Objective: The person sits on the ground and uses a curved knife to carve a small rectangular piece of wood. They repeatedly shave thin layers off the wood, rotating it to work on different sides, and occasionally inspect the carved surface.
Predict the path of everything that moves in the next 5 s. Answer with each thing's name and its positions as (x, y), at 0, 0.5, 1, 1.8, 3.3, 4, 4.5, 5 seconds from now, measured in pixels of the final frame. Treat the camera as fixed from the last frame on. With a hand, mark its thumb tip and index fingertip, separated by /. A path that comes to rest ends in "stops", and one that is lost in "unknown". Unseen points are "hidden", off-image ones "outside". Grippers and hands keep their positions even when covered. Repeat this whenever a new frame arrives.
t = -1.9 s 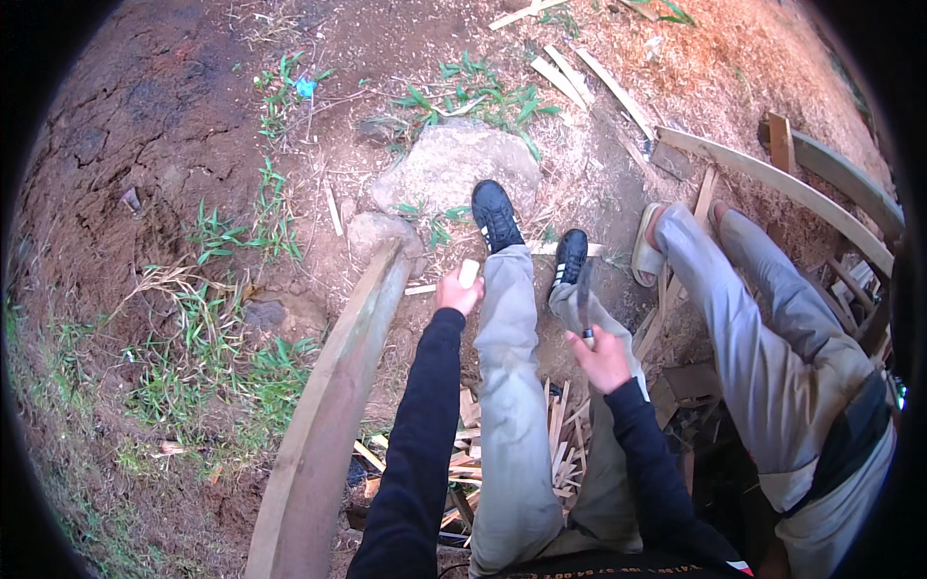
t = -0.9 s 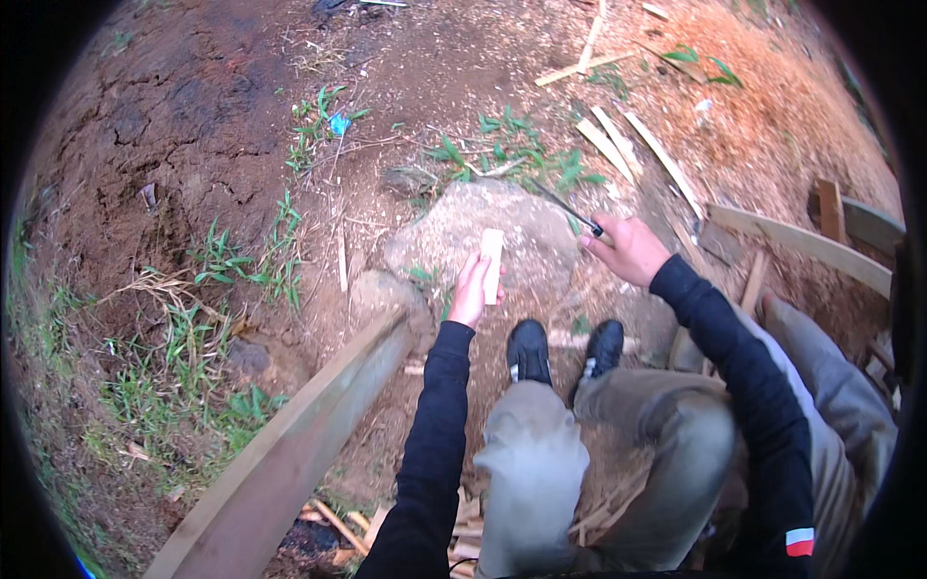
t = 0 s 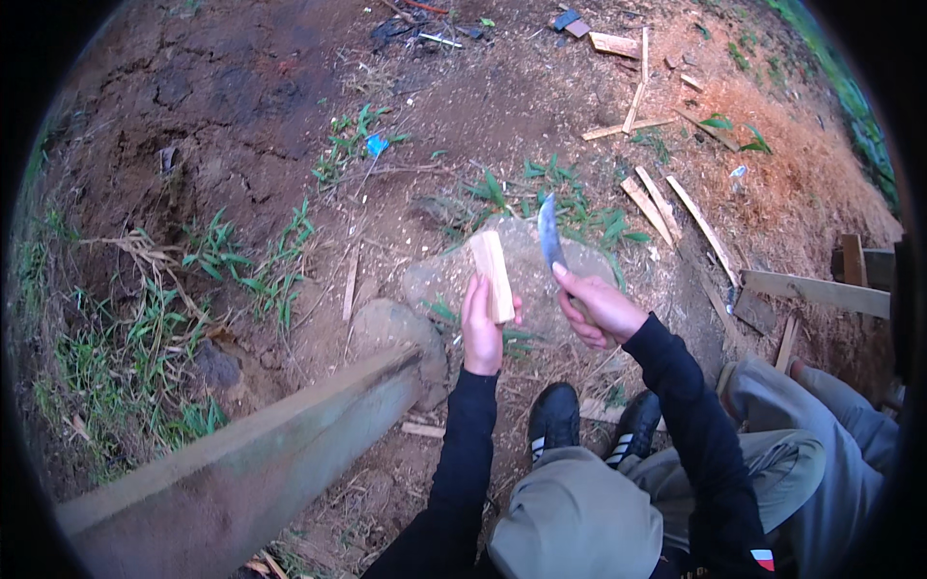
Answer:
small rectangular wood block: (492, 276) (503, 285) (497, 281) (506, 283) (501, 274) (514, 273) (513, 278) (510, 281)
curved knife with wooden handle: (555, 258) (569, 328) (534, 302) (524, 311) (521, 299) (542, 309) (529, 293) (558, 285)
left hand: (476, 278)/(500, 271) (498, 291)/(492, 279) (487, 268)/(490, 265) (481, 277)/(485, 283) (478, 265)/(480, 271) (503, 266)/(504, 275) (490, 270)/(492, 278) (483, 275)/(486, 282)
right hand: (561, 272)/(583, 319) (559, 345)/(566, 366) (538, 318)/(546, 333) (533, 328)/(543, 341) (532, 314)/(544, 323) (554, 319)/(563, 335) (535, 309)/(546, 321) (559, 299)/(569, 312)

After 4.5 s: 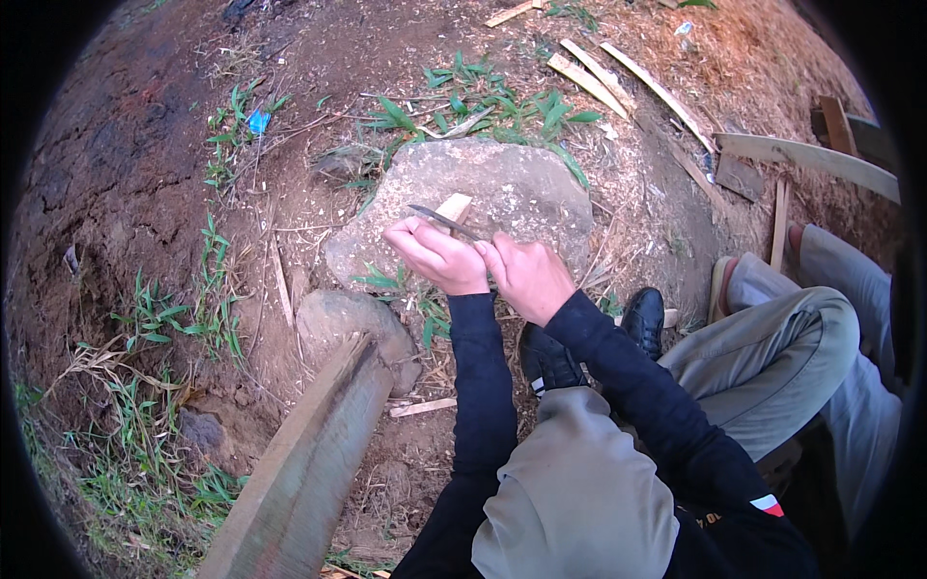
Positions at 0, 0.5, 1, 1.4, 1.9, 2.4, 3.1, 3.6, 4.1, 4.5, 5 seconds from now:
small rectangular wood block: (443, 220) (440, 225) (441, 226) (440, 224) (441, 226) (466, 219) (463, 236) (450, 225) stops
curved knife with wooden handle: (468, 232) (502, 206) (477, 250) (470, 251) (500, 202) (519, 191) (487, 219) (480, 233) (471, 230) (491, 235) (459, 228)
left hand: (411, 222)/(418, 229) (404, 232)/(413, 235) (407, 233)/(420, 234) (406, 236)/(413, 238) (408, 232)/(419, 233) (388, 195)/(440, 190) (442, 251)/(447, 240) (381, 241)/(432, 250) (396, 246)/(445, 259) (403, 244)/(453, 258) (394, 248)/(444, 261)
right hand: (481, 250)/(500, 256) (508, 223)/(527, 232) (501, 267)/(519, 275) (486, 266)/(511, 273) (510, 216)/(522, 233) (503, 231)/(523, 232) (476, 241)/(478, 256) (496, 253)/(515, 261) (485, 244)/(509, 252) (502, 240)/(520, 254) (477, 242)/(502, 251)

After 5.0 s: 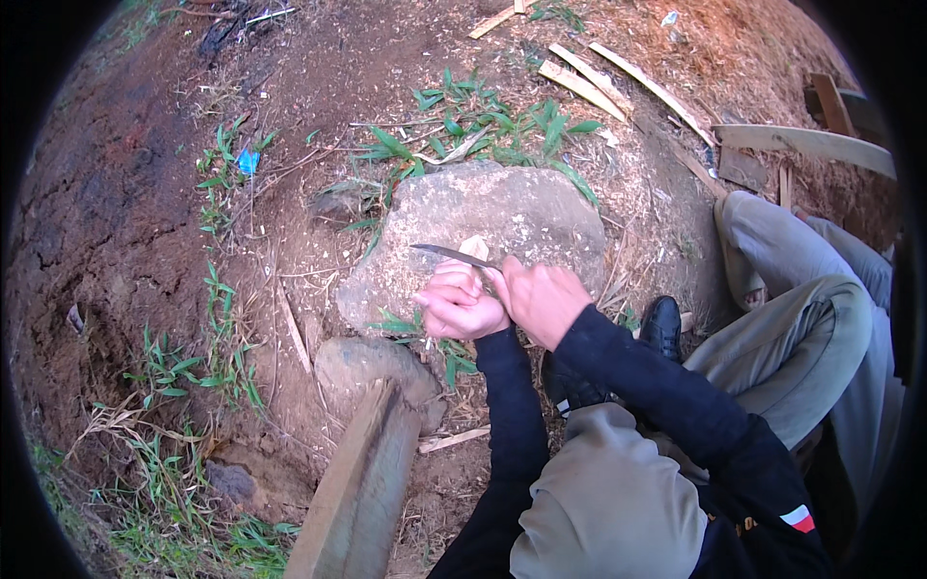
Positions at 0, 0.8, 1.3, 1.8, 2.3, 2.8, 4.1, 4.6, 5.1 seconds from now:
small rectangular wood block: (468, 259) (467, 263) (467, 269) (469, 262) (473, 259) (471, 264) (460, 272) (504, 240) (501, 242)
curved knife with wooden handle: (475, 262) (488, 265) (515, 264) (501, 272) (465, 246) (508, 267) (515, 271) (555, 241) (538, 227)
left hand: (413, 294)/(465, 301) (407, 303)/(457, 310) (414, 304)/(463, 311) (410, 298)/(458, 306) (416, 285)/(464, 295) (403, 283)/(450, 295) (384, 304)/(431, 314) (443, 245)/(487, 263) (464, 233)/(494, 231)
right hand: (496, 275)/(521, 281) (510, 281)/(536, 289) (533, 281)/(553, 288) (520, 288)/(544, 295) (484, 262)/(504, 262) (526, 283)/(545, 286) (535, 287)/(556, 295) (568, 259)/(587, 266) (555, 252)/(577, 255)

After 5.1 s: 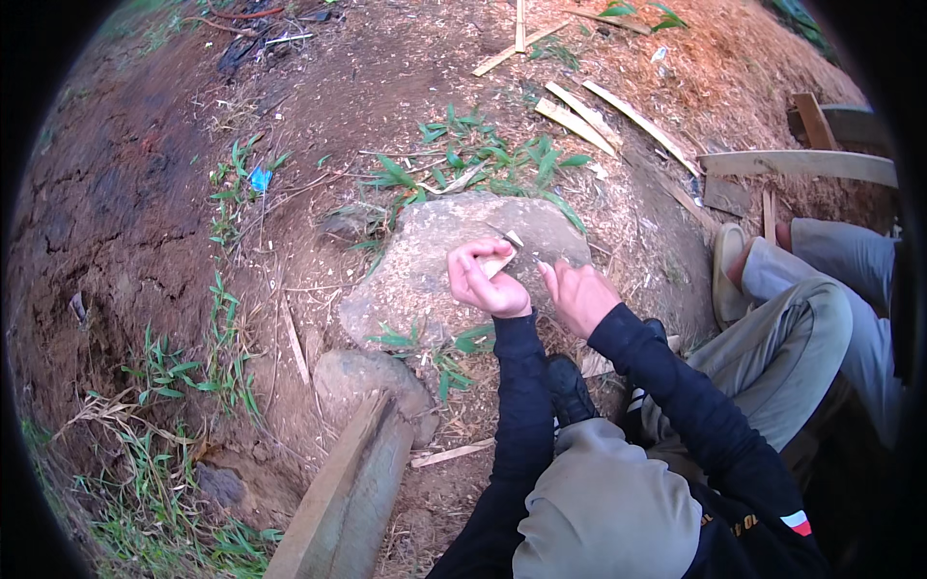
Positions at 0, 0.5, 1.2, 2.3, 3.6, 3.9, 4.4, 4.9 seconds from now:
small rectangular wood block: (492, 262) (492, 249) (386, 317) (422, 295) (419, 298) (418, 299) (424, 292) (420, 302)
curved knife with wooden handle: (527, 252) (528, 247) (489, 253) (468, 274) (434, 253) (460, 270) (430, 254) (460, 280)
left hand: (459, 253)/(486, 253) (440, 241)/(469, 258) (349, 327)/(378, 325) (404, 297)/(428, 315) (395, 304)/(423, 320) (392, 307)/(419, 323) (402, 299)/(428, 317) (392, 310)/(417, 327)
right hand: (543, 275)/(563, 279) (538, 264)/(559, 273) (500, 261)/(526, 264) (486, 289)/(510, 283) (450, 263)/(477, 262) (475, 280)/(506, 278) (445, 264)/(474, 266) (475, 290)/(504, 286)

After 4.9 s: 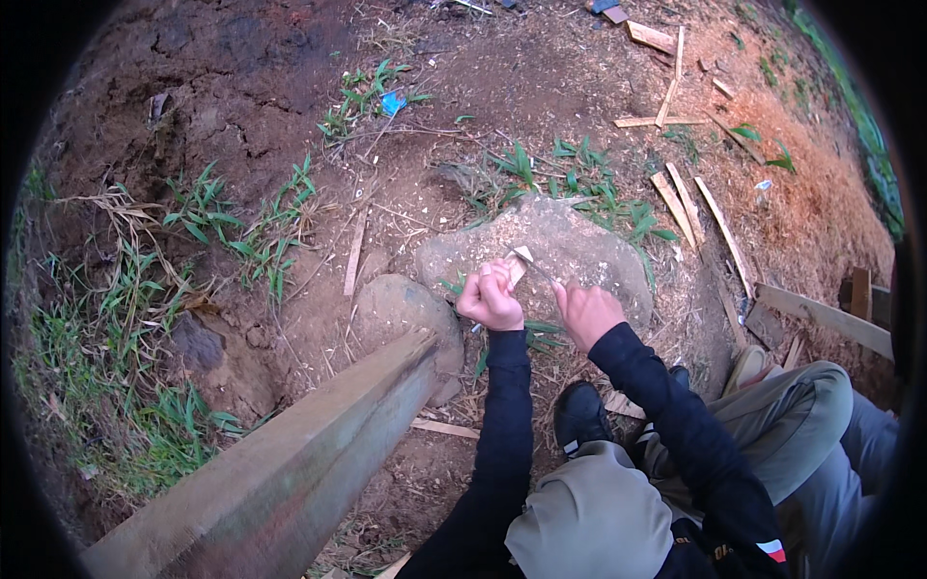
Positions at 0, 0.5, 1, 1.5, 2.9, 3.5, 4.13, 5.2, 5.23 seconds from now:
small rectangular wood block: (510, 272) (521, 266) (510, 271) (511, 270) (543, 283) (547, 286) (553, 293) (544, 278) (544, 278)
curved knife with wooden handle: (545, 275) (545, 236) (540, 275) (533, 234) (642, 248) (648, 260) (591, 265) (571, 279) (570, 280)
left hand: (482, 266)/(495, 293) (499, 265)/(510, 288) (481, 267)/(495, 292) (484, 273)/(499, 296) (460, 287)/(483, 248) (546, 287)/(514, 251) (531, 281)/(532, 256) (493, 267)/(525, 297) (496, 266)/(525, 298)
right hand: (556, 289)/(576, 300) (549, 252)/(567, 270) (552, 289)/(572, 300) (545, 249)/(561, 261) (601, 282)/(627, 282) (605, 292)/(630, 294) (556, 294)/(569, 297) (583, 294)/(595, 299) (584, 294)/(597, 299)

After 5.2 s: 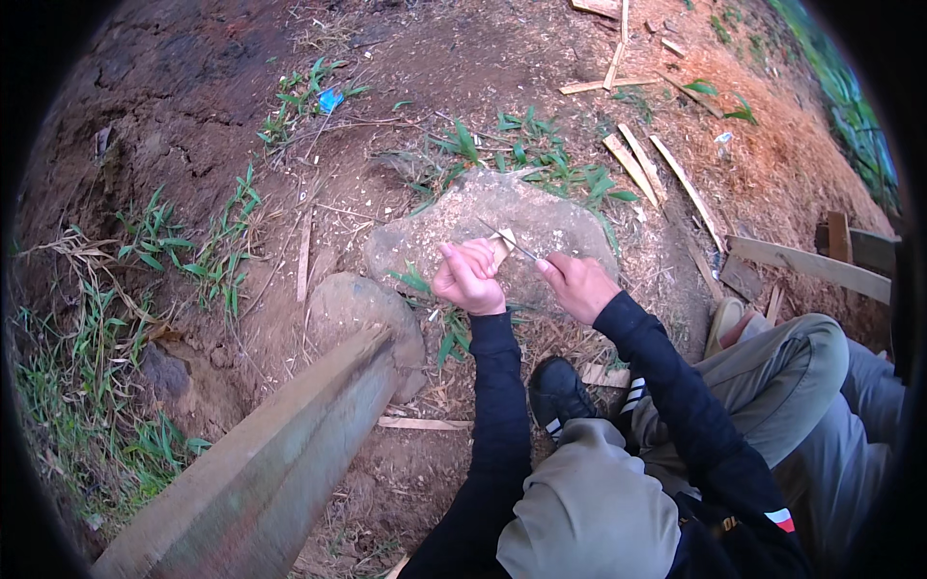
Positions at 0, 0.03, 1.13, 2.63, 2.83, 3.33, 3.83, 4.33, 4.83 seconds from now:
curved knife with wooden handle: (526, 252) (525, 253) (516, 241) (514, 264) (505, 229) (524, 264) (525, 257) (496, 244) (530, 266)
left hand: (438, 249)/(476, 276) (440, 248)/(477, 277) (454, 253)/(487, 280) (448, 257)/(479, 286) (488, 256)/(511, 285) (454, 251)/(485, 282) (449, 256)/(480, 285) (471, 250)/(497, 282) (457, 256)/(486, 283)
right hand: (540, 265)/(555, 270) (542, 266)/(556, 269) (532, 256)/(550, 258) (525, 276)/(548, 289) (515, 235)/(538, 254) (540, 284)/(559, 286) (543, 275)/(562, 287) (508, 256)/(527, 271) (551, 284)/(570, 294)

